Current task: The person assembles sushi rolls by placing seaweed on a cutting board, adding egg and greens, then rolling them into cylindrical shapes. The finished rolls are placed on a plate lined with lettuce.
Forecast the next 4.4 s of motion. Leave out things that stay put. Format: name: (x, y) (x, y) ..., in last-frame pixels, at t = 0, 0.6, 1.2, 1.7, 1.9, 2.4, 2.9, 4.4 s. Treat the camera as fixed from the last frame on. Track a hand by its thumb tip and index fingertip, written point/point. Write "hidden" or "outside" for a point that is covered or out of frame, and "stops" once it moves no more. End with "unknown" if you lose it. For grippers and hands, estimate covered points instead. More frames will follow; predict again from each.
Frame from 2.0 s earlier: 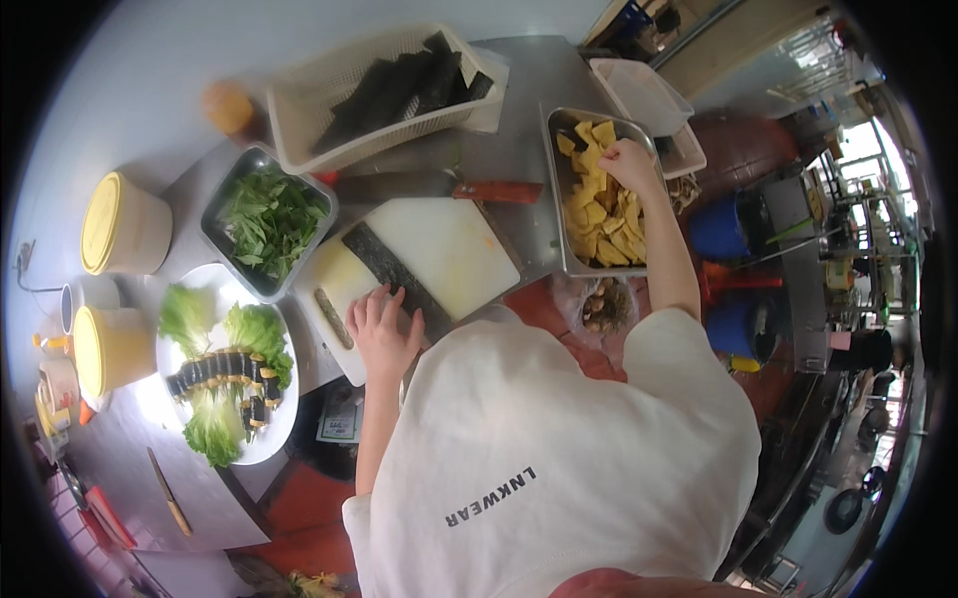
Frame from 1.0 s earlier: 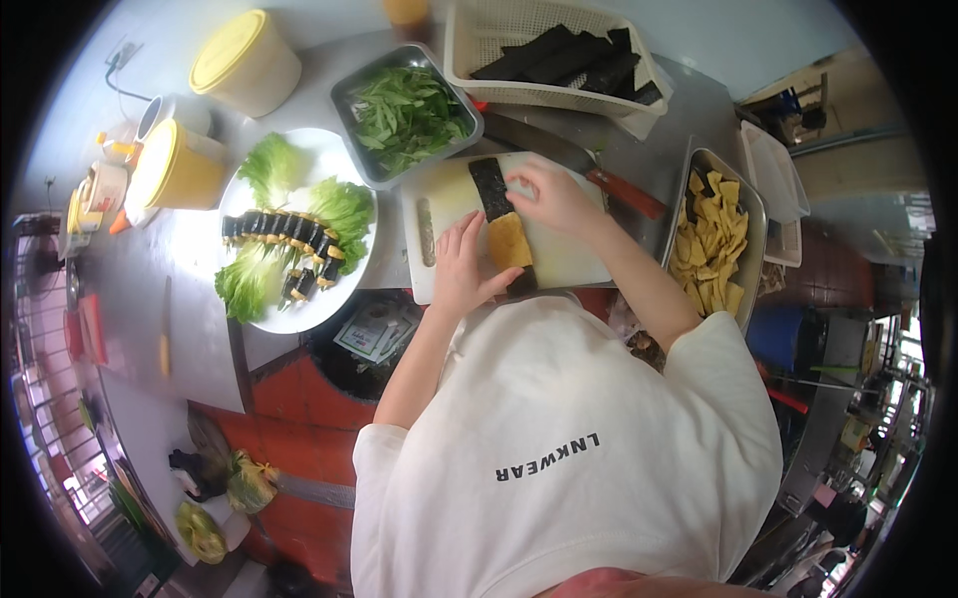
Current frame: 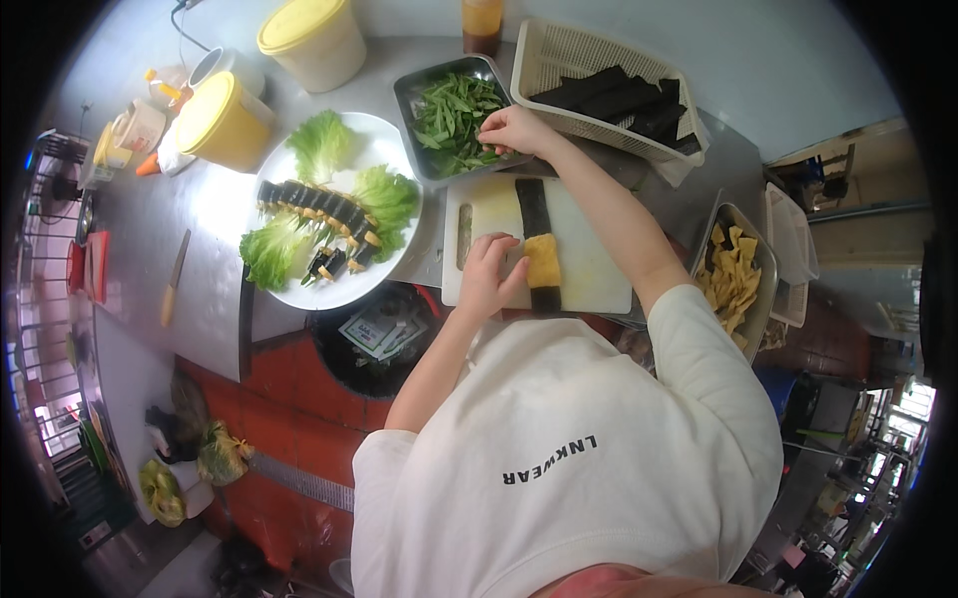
sprig of leafy greens: hidden hidden hidden (475, 127) (462, 131) (473, 149) (528, 242) hidden
left hand: (525, 263)/(516, 243) (523, 260)/(518, 248) (465, 182)/(461, 172) (442, 138)/(440, 135) (444, 135)/(443, 133) (463, 140)/(473, 146) (521, 247)/(525, 239) (531, 269)/(530, 263)
right hand: (476, 138)/(479, 140) (472, 150)/(475, 142) (482, 134)/(483, 129) (481, 126)/(473, 122) (472, 139)/(459, 126) (480, 149)/(473, 136) (536, 243)/(538, 239) (549, 281)/(548, 268)

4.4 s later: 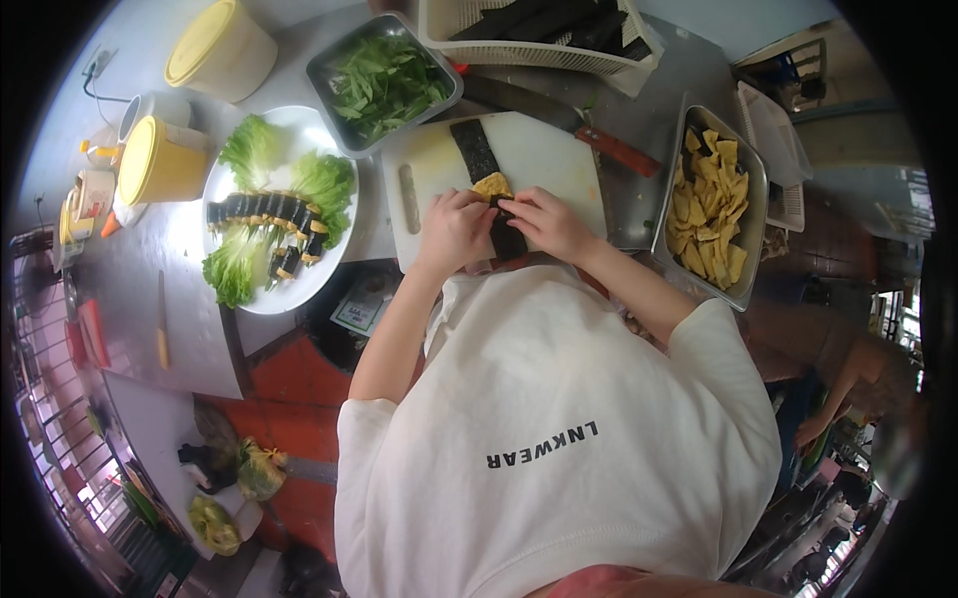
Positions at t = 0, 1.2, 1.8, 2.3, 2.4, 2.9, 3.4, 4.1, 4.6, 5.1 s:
dark seaweed strip: (495, 202) (495, 200) (492, 189) (488, 184) (488, 181) (487, 178) (484, 160) (477, 142) (471, 131) (469, 131)
yellow egg slice: (493, 188) (492, 183) (490, 178) (481, 178) (480, 178) (471, 178) hidden hidden hidden (450, 131)
left hand: (490, 215)/(487, 210) (489, 212)/(489, 196) (485, 198)/(481, 182) (480, 195)/(481, 175) (480, 192)/(480, 171) (444, 206)/(435, 190) (477, 179)/(479, 161) (469, 158)/(469, 143) (464, 149)/(465, 132) (436, 154)/(441, 147)
right hand: (512, 224)/(507, 210) (511, 210)/(506, 196) (505, 199)/(497, 185) (502, 192)/(491, 176) (501, 190)/(490, 175) (497, 183)/(489, 170) (493, 171)/(484, 155) (491, 158)/(479, 144) (484, 145)/(472, 131) (476, 139)/(471, 122)

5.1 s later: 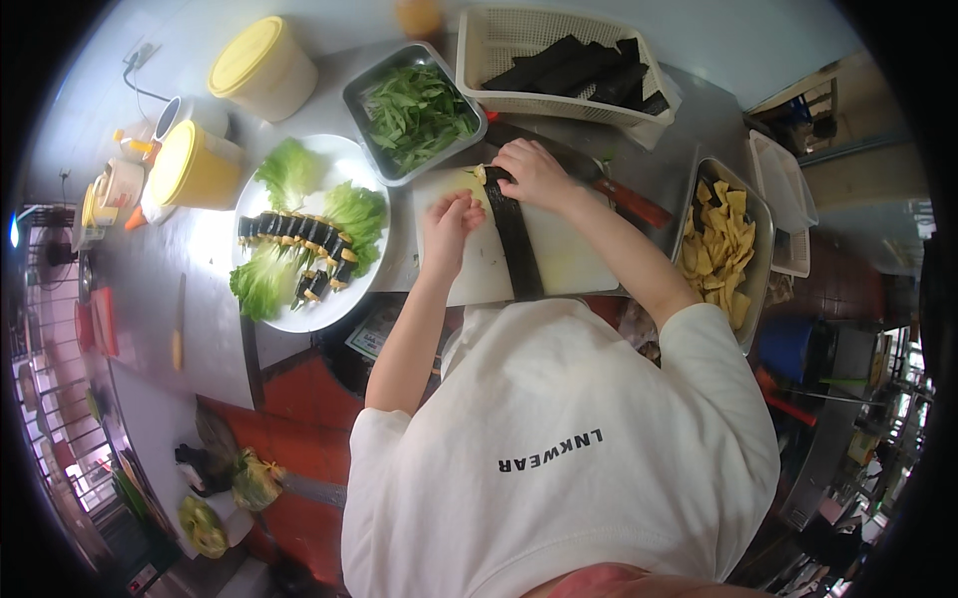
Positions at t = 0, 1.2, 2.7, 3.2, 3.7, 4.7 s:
dark seaweed strip: (497, 176) (331, 264) (321, 285) stops
yellow egg slice: hidden hidden (637, 189) (519, 252) stops
left hand: (466, 196)/(470, 189) (344, 262)/(336, 251) (520, 287)/(496, 214) (532, 290)/(498, 213) (521, 262)/(484, 214) (419, 141)/(416, 138)
right hand: (503, 184)/(499, 168) (507, 225)/(499, 213) (657, 194)/(656, 188) (532, 232)/(535, 228) (456, 129)/(451, 130) (426, 142)/(424, 139)

